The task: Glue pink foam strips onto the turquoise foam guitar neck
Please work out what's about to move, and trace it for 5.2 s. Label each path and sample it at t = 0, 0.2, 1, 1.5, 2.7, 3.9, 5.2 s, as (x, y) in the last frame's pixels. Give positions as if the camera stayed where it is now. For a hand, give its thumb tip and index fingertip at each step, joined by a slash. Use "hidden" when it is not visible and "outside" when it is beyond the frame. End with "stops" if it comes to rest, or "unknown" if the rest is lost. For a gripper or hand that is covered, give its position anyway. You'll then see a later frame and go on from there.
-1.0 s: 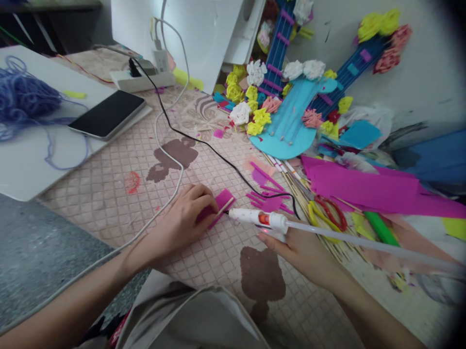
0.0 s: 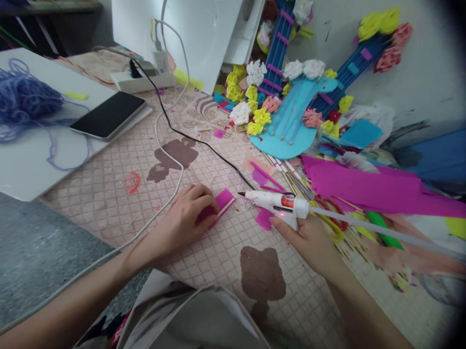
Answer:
white hot glue gun: (278, 204) (280, 204) (286, 204) (293, 205) (262, 141) (244, 143) (243, 143)
left hand: (216, 213)/(219, 215) (217, 212)/(219, 214) (216, 215)/(218, 214) (213, 208)/(216, 205) (211, 201)/(209, 208) (209, 205)/(209, 208) (219, 214)/(216, 216)
right hand: (271, 217)/(272, 219) (274, 218)/(273, 219) (279, 218)/(283, 226) (285, 218)/(287, 230) (254, 155)/(253, 151) (252, 171)/(255, 152) (227, 205)/(229, 207)

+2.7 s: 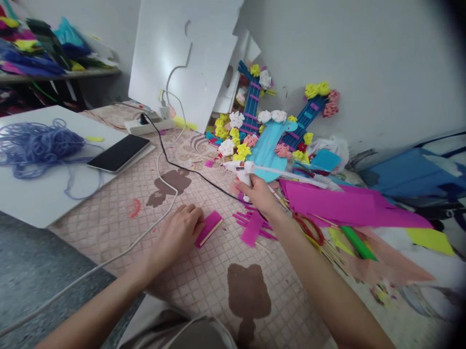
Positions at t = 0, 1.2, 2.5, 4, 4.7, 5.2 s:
white hot glue gun: (242, 171) (228, 173) stops
pink foam strip with wooden stick: (208, 228) (209, 228) (209, 223) (209, 222) (205, 232) (208, 246)
left hand: (202, 222)/(200, 228) (200, 225)/(200, 228) (209, 233)/(206, 235) (205, 231)/(206, 234) (198, 236)/(199, 234) (199, 257)/(202, 256)
right hand: (236, 181)/(236, 178) (236, 194)/(237, 179) (216, 225)/(217, 226) (218, 224)/(213, 228) (219, 230)/(217, 235) (221, 248)/(219, 254)

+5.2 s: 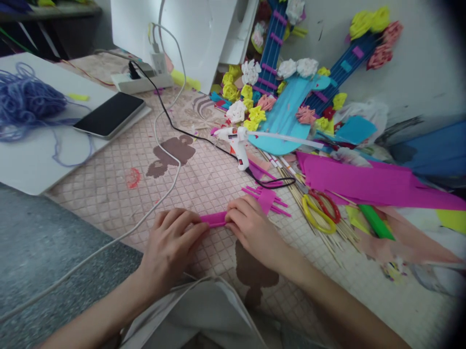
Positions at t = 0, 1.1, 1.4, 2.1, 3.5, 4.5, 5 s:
pink foam strip with wooden stick: (214, 220) (218, 221) (217, 222) (217, 221) (216, 219) (223, 216) (225, 214)
left hand: (205, 231)/(208, 229) (206, 230)/(205, 229) (205, 230)/(204, 230) (205, 228)/(200, 230) (203, 221)/(200, 225) (217, 219)/(217, 220) (220, 221)/(216, 224)
right hand: (229, 222)/(226, 228) (237, 227)/(233, 230) (237, 227)/(233, 230) (238, 224)/(232, 228) (234, 216)/(234, 219) (233, 209)/(231, 213) (231, 206)/(229, 207)

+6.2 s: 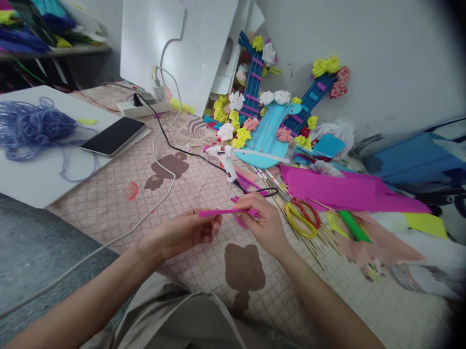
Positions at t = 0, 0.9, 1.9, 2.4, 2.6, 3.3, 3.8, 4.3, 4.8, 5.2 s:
white hot glue gun: (224, 156) (224, 156) (249, 178) (249, 201) (248, 201) (249, 194) (247, 201) (249, 200) (246, 211) (244, 218)
pink foam strip with wooden stick: (223, 212) (207, 201) (201, 193) (203, 197) (203, 198) (203, 204) (204, 203) (204, 203) (204, 200) (203, 197)
left hand: (221, 216)/(219, 224) (209, 200)/(205, 204) (202, 192)/(198, 196) (205, 196)/(202, 200) (205, 197)/(202, 200) (206, 202)/(203, 205) (206, 202)/(203, 205) (207, 203)/(203, 205) (206, 200)/(203, 202) (204, 198)/(201, 199)
right hand: (236, 212)/(234, 214) (236, 173)/(239, 169) (239, 188)/(236, 187) (241, 211)/(247, 210) (240, 212)/(246, 210) (242, 203)/(246, 203) (241, 211)/(246, 210) (241, 210)/(247, 209) (240, 220)/(252, 223) (239, 226)/(254, 230)

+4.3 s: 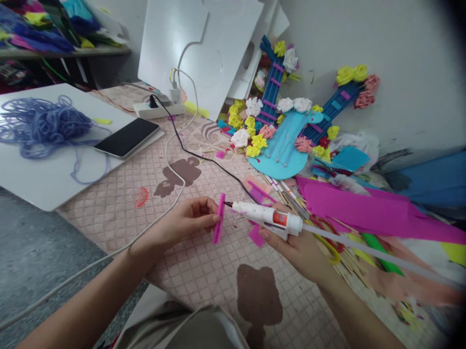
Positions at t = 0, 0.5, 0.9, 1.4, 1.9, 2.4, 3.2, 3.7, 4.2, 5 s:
white hot glue gun: (269, 218) (266, 231) (264, 239) (264, 242) (263, 240) (262, 242) (262, 241) (265, 231) (267, 219) (241, 171)
pink foam strip with wooden stick: (219, 218) (219, 214) (218, 210) (217, 209) (217, 210) (216, 209) (217, 210) (218, 214) (220, 218) (222, 232)
left hand: (223, 219)/(217, 220) (222, 215)/(218, 216) (220, 212)/(215, 212) (219, 211)/(215, 211) (219, 213)/(216, 213) (219, 211)/(215, 210) (220, 212)/(216, 211) (221, 215)/(217, 216) (222, 218)/(218, 219) (226, 231)/(222, 231)
right hand: (261, 230)/(267, 228) (259, 242)/(273, 246) (259, 249)/(275, 255) (258, 254)/(277, 259) (258, 251)/(275, 257) (257, 254)/(274, 257) (257, 252)/(273, 255) (258, 241)/(268, 241) (260, 230)/(267, 232) (234, 179)/(231, 180)

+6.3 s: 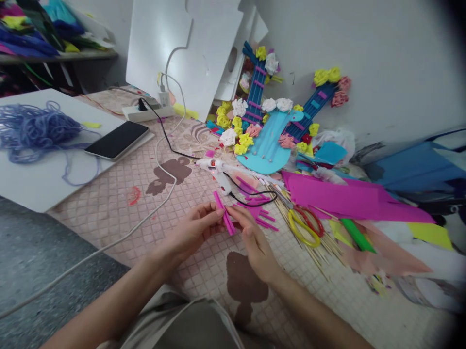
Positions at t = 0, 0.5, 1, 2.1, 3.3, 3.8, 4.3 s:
pink foam strip with wooden stick: (224, 213) (227, 212) (222, 206) (235, 226) (241, 242) (240, 247) (241, 250)
left hand: (224, 211)/(228, 213) (231, 210)/(228, 212) (225, 205)/(222, 207) (237, 224)/(238, 224) (245, 242)/(246, 242) (245, 243)/(243, 243) (247, 247)/(245, 246)
right hand: (244, 226)/(228, 209) (240, 237)/(230, 207) (243, 245)/(237, 208) (254, 217)/(242, 203) (241, 224)/(236, 220) (243, 221)/(238, 215) (250, 218)/(244, 225)

